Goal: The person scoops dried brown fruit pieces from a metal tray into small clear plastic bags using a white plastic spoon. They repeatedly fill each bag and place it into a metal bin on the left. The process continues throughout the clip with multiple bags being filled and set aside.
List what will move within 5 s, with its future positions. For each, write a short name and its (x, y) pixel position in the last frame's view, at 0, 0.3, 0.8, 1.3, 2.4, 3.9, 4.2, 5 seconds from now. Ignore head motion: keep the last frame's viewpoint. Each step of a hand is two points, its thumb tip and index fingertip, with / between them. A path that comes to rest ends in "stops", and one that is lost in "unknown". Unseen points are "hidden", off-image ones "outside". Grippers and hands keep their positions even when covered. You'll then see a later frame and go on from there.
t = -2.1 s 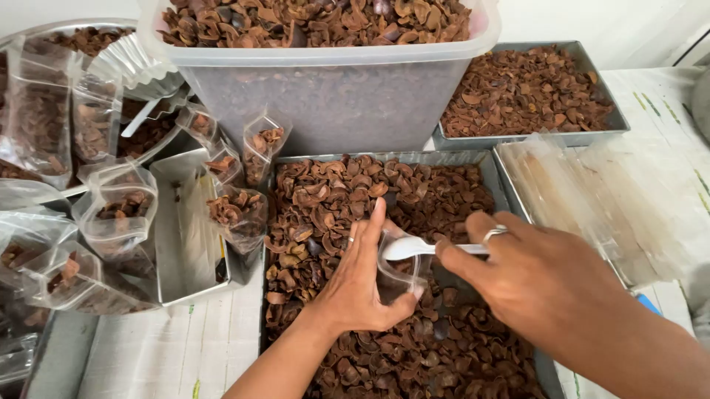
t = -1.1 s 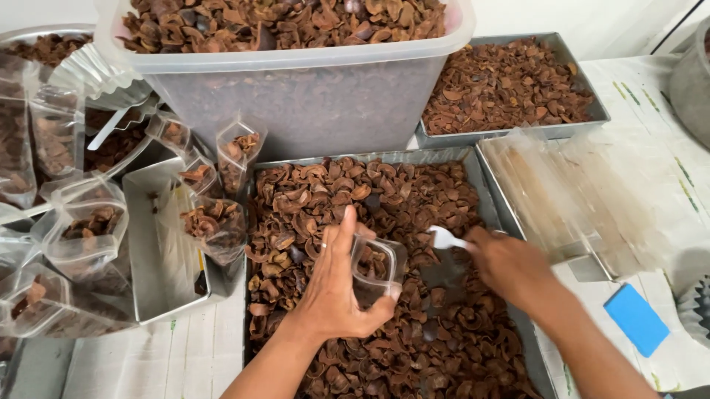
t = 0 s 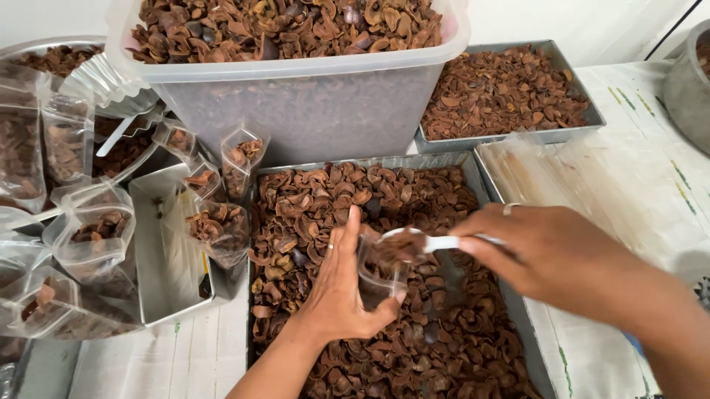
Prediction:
white plastic spoon: (437, 243) (437, 248) (434, 266) (514, 246) (459, 238) (453, 266) (476, 254) (469, 288)
small clear plastic bag: (383, 269) (380, 271) (384, 280) (375, 272) (372, 267) (386, 282) (381, 272) outside
left hand: (397, 296)/(351, 212) (399, 293)/(346, 208) (399, 300)/(353, 221) (391, 292)/(339, 215) (392, 288)/(336, 210) (401, 304)/(363, 221) (398, 297)/(366, 214) (29, 91)/outside
right hand: (468, 251)/(452, 239) (500, 264)/(459, 240) (487, 291)/(454, 261) (536, 256)/(535, 255) (485, 247)/(468, 243) (503, 278)/(465, 255) (520, 276)/(489, 241) (487, 307)/(478, 291)

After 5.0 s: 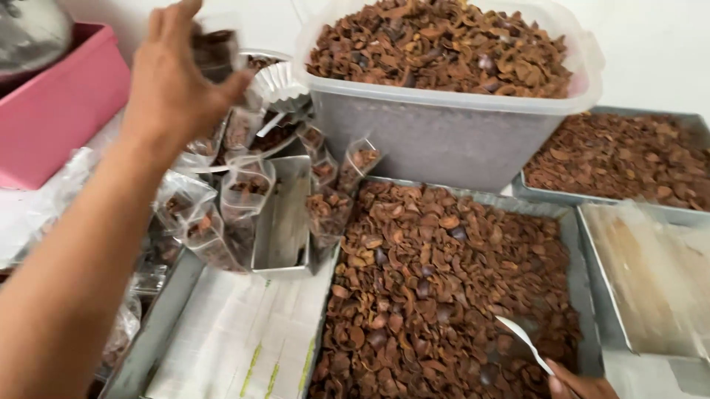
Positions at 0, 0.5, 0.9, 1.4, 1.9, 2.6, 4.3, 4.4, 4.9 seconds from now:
white plastic spoon: (535, 351) (539, 354) (530, 362) (532, 368) (519, 366) (518, 367) (602, 333) (577, 324) (567, 353)
small clear plastic bag: (215, 53) (183, 118) (182, 115) (213, 133) stops
small clear plastic bag: hidden hidden hidden hidden hidden hidden (493, 337) (513, 354) (522, 347)
left hand: (251, 83)/(200, 11) (207, 130)/(178, 83) (214, 119)/(169, 68) (274, 163)/(259, 138) (270, 260)/(269, 260) (275, 232)/(258, 246) outside outside (500, 364)/(522, 340)
right hand: (552, 378)/(544, 358) (560, 329)/(562, 340) (565, 365)/(562, 358) (548, 389)/(541, 371) (536, 388)/(528, 365) (532, 387)/(525, 362) (609, 359)/(527, 297) (586, 386)/(506, 287) outside/(519, 285)

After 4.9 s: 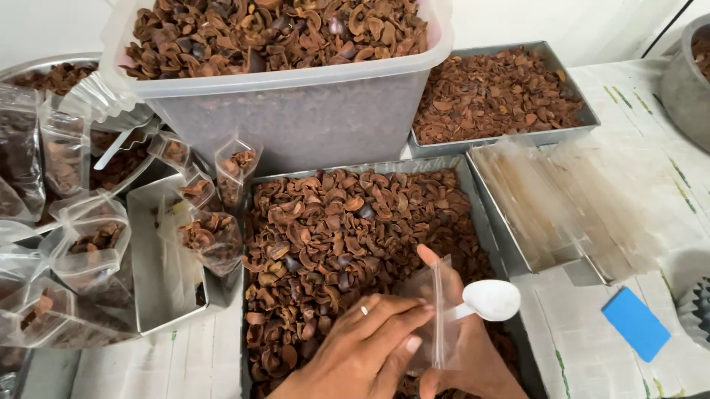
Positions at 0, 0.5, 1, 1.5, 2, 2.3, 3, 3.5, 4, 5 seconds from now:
white plastic spoon: (468, 308) (449, 340) (500, 315) (484, 349) (458, 368) (469, 348) (471, 344) (493, 319) (471, 307) (460, 287)
small clear plastic bag: (430, 316) (430, 301) (420, 278) (431, 271) (435, 272) (444, 287) (398, 263) (413, 273) (422, 325) (417, 336)
left hand: (414, 341)/(430, 307) (431, 342)/(437, 319) (400, 315)/(389, 327) (416, 318)/(402, 332) (409, 305)/(406, 302) (411, 308)/(409, 326) (418, 310)/(413, 310) (437, 354)/(440, 331) (438, 364)/(434, 281) (430, 347)/(418, 300)
right hand: (435, 388)/(421, 250) (394, 357)/(444, 255) (439, 351)/(462, 276) (433, 316)/(436, 332) (419, 323)/(423, 328) (425, 313)/(434, 303) (427, 302)/(423, 301) (444, 300)/(437, 308) (421, 333)/(420, 291) (432, 327)/(426, 266)

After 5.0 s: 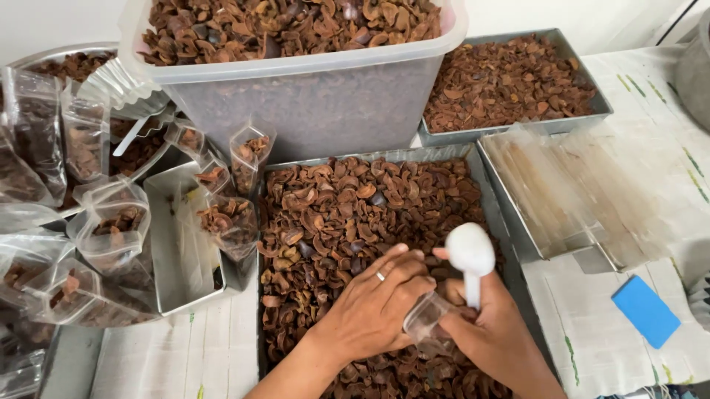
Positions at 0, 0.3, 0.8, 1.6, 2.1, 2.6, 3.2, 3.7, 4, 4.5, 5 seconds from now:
white plastic spoon: (472, 273) (492, 268) (478, 253) (371, 276) (436, 232) (461, 234) (484, 282) (434, 255) (450, 251) (443, 227) (488, 269)
small clear plastic bag: (428, 319) (428, 315) (387, 277) (397, 308) (413, 271) (412, 286) (369, 239) (361, 237) (368, 248) (379, 253) (375, 246)
left hand: (441, 330)/(430, 283) (440, 331)/(428, 282) (411, 303)/(385, 238) (392, 351)/(427, 291) (444, 330)/(403, 217) (426, 327)/(414, 243) (393, 261)/(358, 205) (384, 261)/(352, 199) (389, 281)/(360, 207) (401, 284)/(374, 209) (395, 275)/(365, 204)
right hand: (443, 312)/(437, 252) (443, 306)/(447, 251) (497, 266)/(493, 266) (389, 308)/(404, 300) (418, 279)/(426, 254) (429, 274)/(460, 234) (493, 289)/(503, 287) (444, 259)/(440, 263) (464, 254)/(455, 254) (464, 238)/(471, 235) (500, 274)/(505, 279)

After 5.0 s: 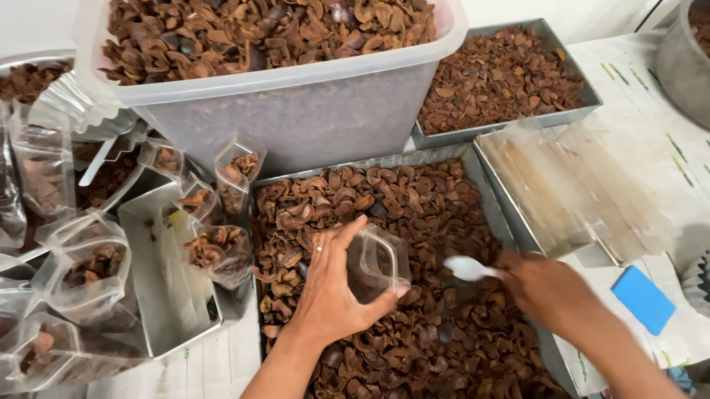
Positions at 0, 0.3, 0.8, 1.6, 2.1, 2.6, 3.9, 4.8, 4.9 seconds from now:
white plastic spoon: (488, 272) (434, 248) (447, 245) (502, 237) (434, 234) (467, 237) (435, 280) (496, 264) (528, 268)
small clear plastic bag: (376, 264) (374, 267) (372, 263) (366, 261) (367, 263) (373, 261) (386, 287) (382, 281) (380, 278)
left hand: (400, 293)/(363, 219) (398, 298)/(362, 222) (397, 294)/(359, 219) (394, 289)/(356, 223) (394, 289)/(354, 220) (397, 287)/(358, 217) (407, 315)/(381, 241) (403, 313)/(374, 240) (401, 304)/(373, 236)
right hand: (501, 276)/(506, 280) (439, 251)/(438, 253) (463, 248)/(452, 248) (521, 243)/(525, 243) (440, 239)/(439, 239) (484, 239)/(475, 243) (480, 305)/(448, 282) (549, 309)/(523, 260) (558, 282)/(545, 265)

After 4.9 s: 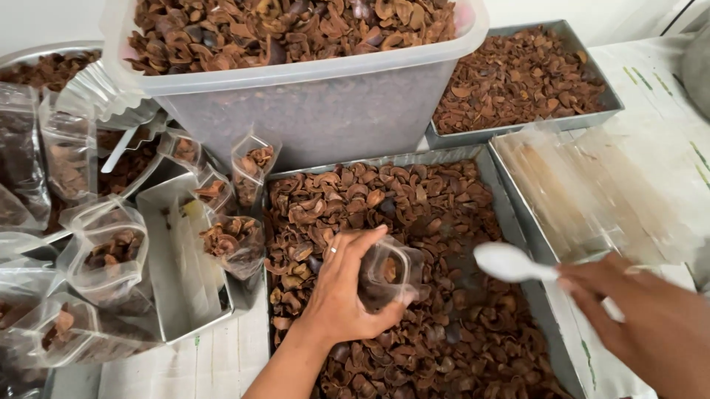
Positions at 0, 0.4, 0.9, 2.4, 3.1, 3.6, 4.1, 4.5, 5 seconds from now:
white plastic spoon: (539, 272) (454, 249) (438, 252) (423, 267) (447, 245) (433, 248) (462, 244) (465, 258) (452, 269)
small clear plastic bag: (389, 275) (384, 274) (380, 269) (389, 278) (379, 267) (376, 263) (388, 268) (388, 270) (388, 278)
left hand: (409, 302)/(383, 232) (406, 301)/(378, 230) (400, 293)/(374, 222) (409, 303)/(383, 236) (401, 291)/(370, 223) (398, 288)/(365, 218) (413, 299)/(380, 222) (412, 300)/(381, 221) (410, 305)/(382, 227)
right hand: (570, 287)/(557, 268) (468, 259)/(461, 254) (452, 255)/(441, 253) (484, 274)/(436, 267) (463, 254)/(454, 249) (448, 250)/(436, 250) (489, 249)/(475, 252) (524, 278)/(488, 266) (500, 293)/(466, 271)

